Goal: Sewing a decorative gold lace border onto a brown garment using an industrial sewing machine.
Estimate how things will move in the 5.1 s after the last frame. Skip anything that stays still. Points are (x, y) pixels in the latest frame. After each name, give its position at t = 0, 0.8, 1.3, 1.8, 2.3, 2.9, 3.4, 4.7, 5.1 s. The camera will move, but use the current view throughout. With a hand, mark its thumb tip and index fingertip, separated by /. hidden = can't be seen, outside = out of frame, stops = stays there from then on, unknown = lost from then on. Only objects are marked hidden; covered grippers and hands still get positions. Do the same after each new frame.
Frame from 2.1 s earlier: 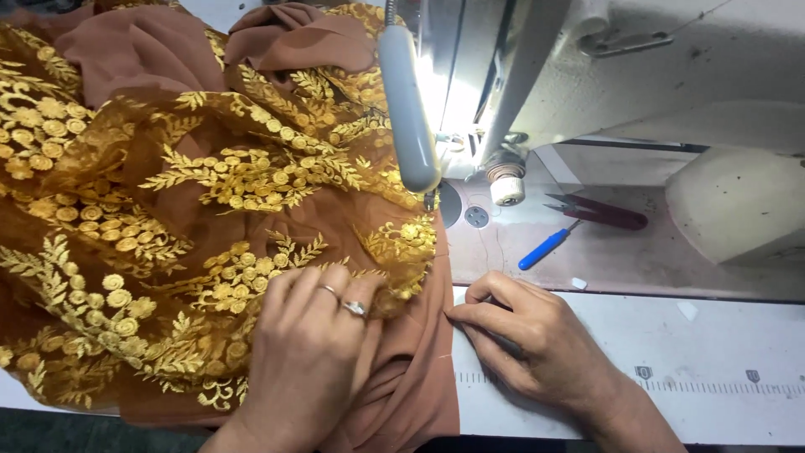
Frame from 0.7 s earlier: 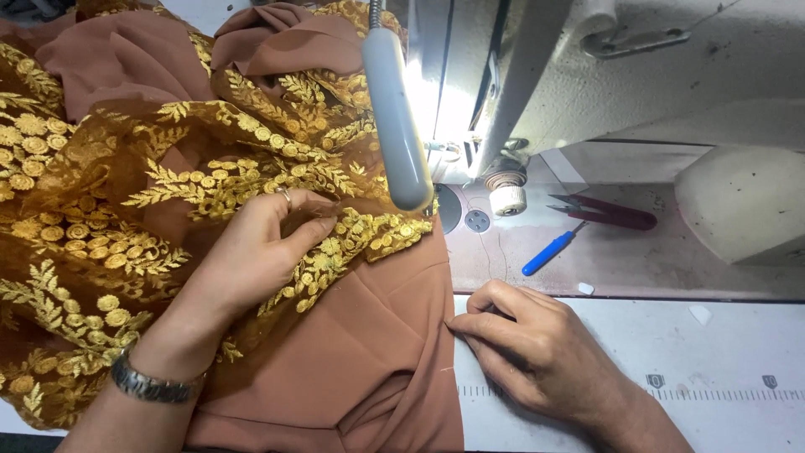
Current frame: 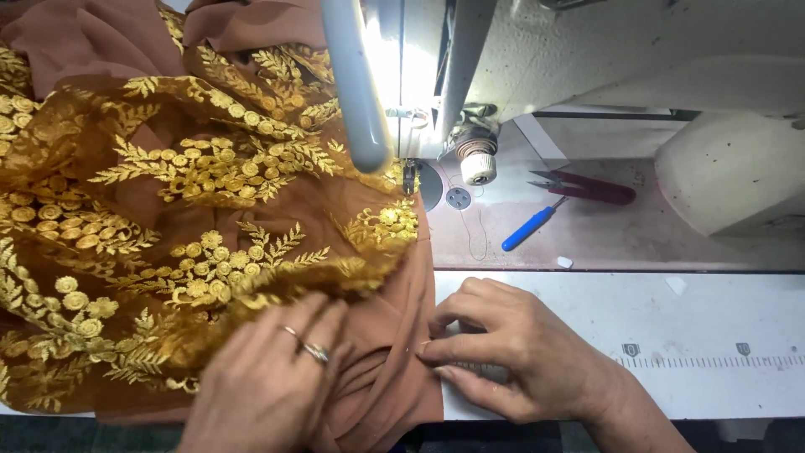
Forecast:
gold embroidered lace fabric: (195, 186) (174, 171) (164, 173) (170, 172) (170, 179) (170, 179) (185, 180) (194, 204) (187, 193)
brown garment: (375, 352) (329, 326) (333, 327) (343, 331) (372, 346) (363, 348) (342, 342) (381, 384) (364, 364)
left hand: (346, 355)/(343, 303) (265, 260)/(304, 223) (282, 263)/(310, 239) (296, 304)/(315, 259) (379, 307)/(387, 258) (345, 310)/(385, 263) (345, 293)/(295, 228) (343, 403)/(340, 388) (315, 340)/(297, 303)
right hand: (441, 364)/(419, 358) (410, 217)/(406, 224) (386, 220)/(397, 230) (381, 228)/(403, 227) (420, 230)/(431, 230) (440, 273)/(404, 264) (440, 277)/(405, 270) (408, 349)/(407, 259) (411, 353)/(406, 258)

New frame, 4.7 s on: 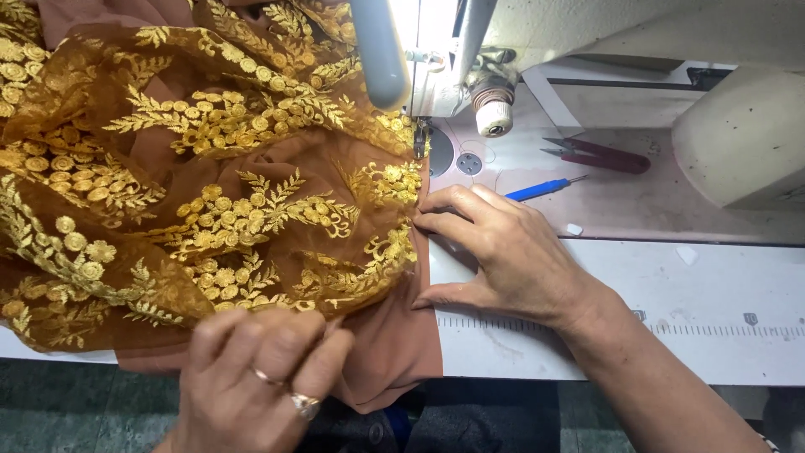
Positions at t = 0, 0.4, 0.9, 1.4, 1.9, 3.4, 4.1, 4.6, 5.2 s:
brown garment: (384, 340) (368, 321) (360, 319) (354, 317) (386, 353) (413, 339) (424, 341) (389, 335) (405, 324)
left hand: (347, 351)/(344, 337) (320, 298)/(302, 261) (316, 266)/(296, 254) (265, 259)/(281, 234) (376, 281)/(352, 235) (404, 329)/(402, 315) (410, 342)/(416, 325) (329, 260)/(347, 195) (385, 252)/(395, 218)
right hand: (411, 308)/(412, 220) (414, 311)/(411, 220) (415, 309)/(414, 220) (415, 312)/(413, 225) (416, 305)/(411, 223) (424, 320)/(438, 240) (424, 318)/(455, 252) (430, 247)/(434, 229) (430, 252)/(417, 232)

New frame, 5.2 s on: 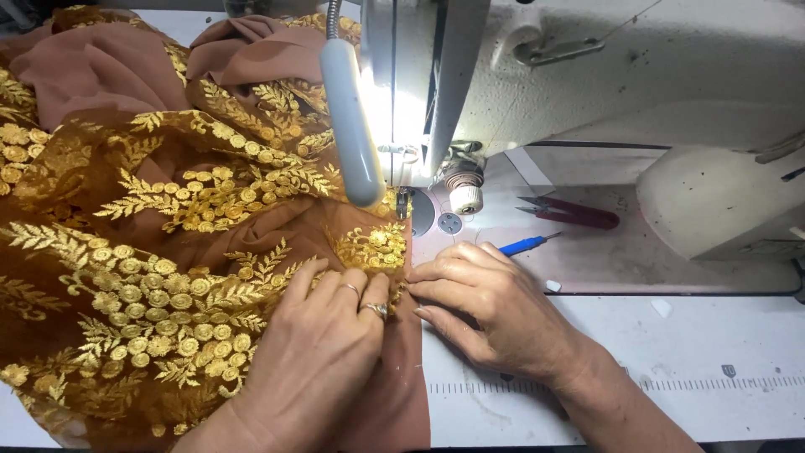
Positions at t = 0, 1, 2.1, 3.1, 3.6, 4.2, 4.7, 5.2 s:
gold embroidered lace fabric: (195, 216) (199, 199) (209, 200) (205, 194) (204, 197) (203, 188) (208, 185) (207, 180)
brown garment: (396, 384) (372, 353) (372, 349) (366, 341) (373, 340) (378, 334) (382, 335) (377, 326)
left hand: (375, 308)/(384, 274) (379, 246)/(364, 262) (386, 284)/(398, 261) (401, 250)/(385, 240) (390, 275)/(399, 251) (390, 273)/(399, 248) (390, 276)/(392, 256) (390, 268)/(389, 250)
right hand: (418, 310)/(406, 290) (406, 331)/(389, 290) (404, 318)/(393, 292) (431, 281)/(397, 255) (426, 265)/(413, 270) (412, 231)/(403, 231) (421, 231)/(430, 238) (436, 218)/(425, 206)

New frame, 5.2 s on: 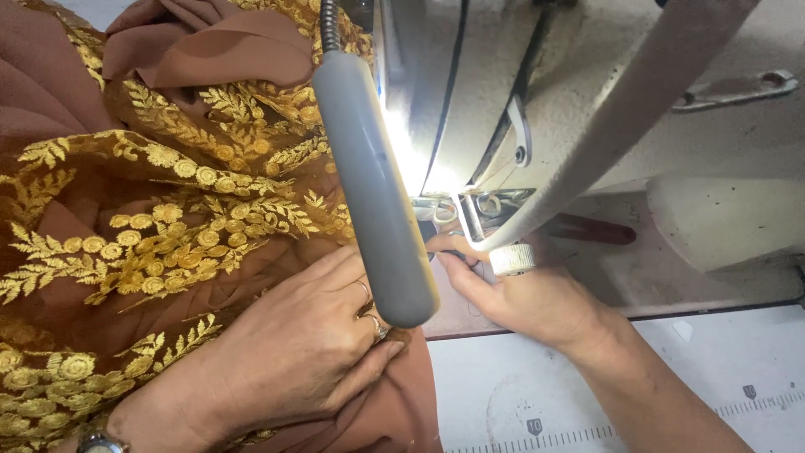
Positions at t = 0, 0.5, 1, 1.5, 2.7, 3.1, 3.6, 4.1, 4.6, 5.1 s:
left hand: (406, 339)/(400, 313) (399, 341)/(398, 313) (401, 345)/(378, 329) (400, 343)/(380, 326) (400, 356)/(366, 341) (395, 353)/(383, 327) (396, 348)/(385, 325) (397, 345)/(378, 329) (398, 343)/(387, 322) (397, 343)/(384, 325)
right hand: (448, 257)/(431, 240) (439, 270)/(424, 283) (447, 288)/(409, 279) (441, 278)/(411, 271) (439, 277)/(414, 277) (438, 275)/(412, 277) (458, 260)/(418, 250) (462, 258)/(420, 250) (442, 267)/(410, 270) (444, 277)/(409, 267)

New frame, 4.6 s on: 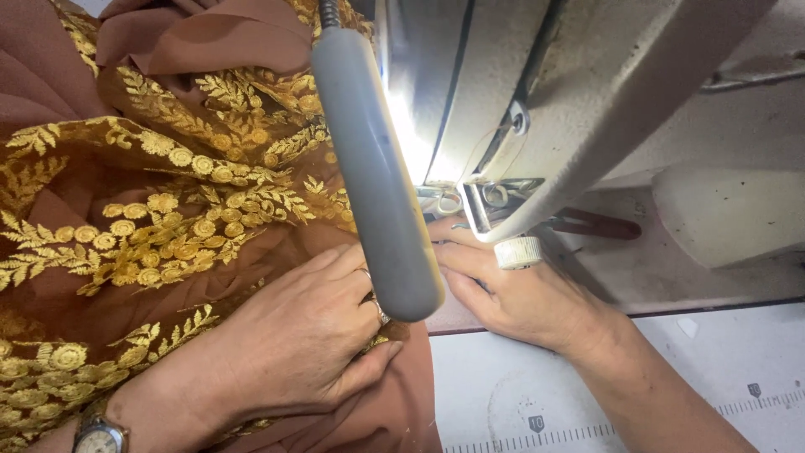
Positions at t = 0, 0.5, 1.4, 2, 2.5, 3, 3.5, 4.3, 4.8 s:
left hand: (398, 339)/(386, 318) (397, 338)/(384, 321) (394, 341)/(392, 321) (391, 344)/(395, 313) (393, 340)/(398, 307) (392, 336)/(385, 314) (390, 332)/(395, 303) (390, 333)/(385, 304) (393, 328)/(386, 296)
right hand: (443, 262)/(411, 265) (446, 273)/(409, 262) (449, 268)/(421, 264) (446, 258)/(409, 253) (452, 250)/(420, 244) (440, 259)/(407, 260) (458, 249)/(426, 241) (436, 276)/(423, 278) (434, 256)/(410, 266)

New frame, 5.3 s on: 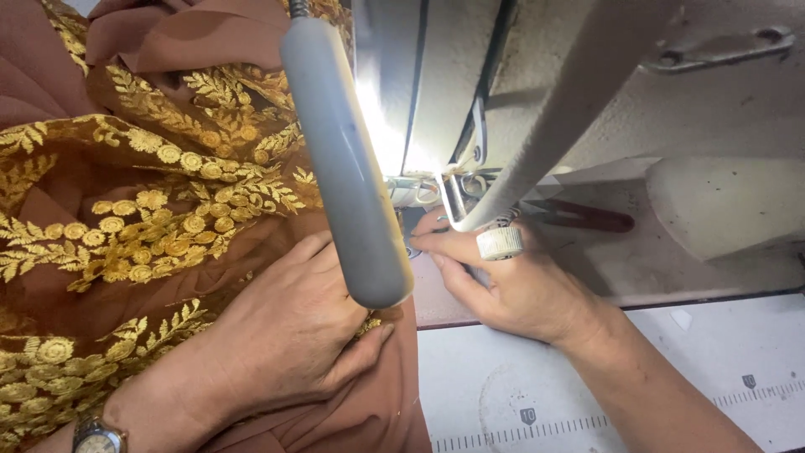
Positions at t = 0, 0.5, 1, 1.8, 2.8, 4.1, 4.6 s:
gold embroidered lace fabric: (132, 234) (130, 235) (131, 237) (129, 237) (129, 238) (130, 239) (134, 251)
brown garment: (375, 398) (372, 398) (371, 401) (371, 400) (371, 400) (359, 394) (343, 436)
left hand: (388, 321)/(376, 304) (389, 326)/(361, 319) (386, 329)/(344, 329) (382, 329)/(349, 321) (381, 329)/(379, 299) (371, 309)/(357, 286) (382, 330)/(385, 289)
right hand: (442, 251)/(409, 245) (438, 266)/(418, 268) (433, 273)/(427, 279) (420, 273)/(430, 285) (417, 277)/(407, 263) (426, 262)/(424, 275) (438, 303)/(411, 297)

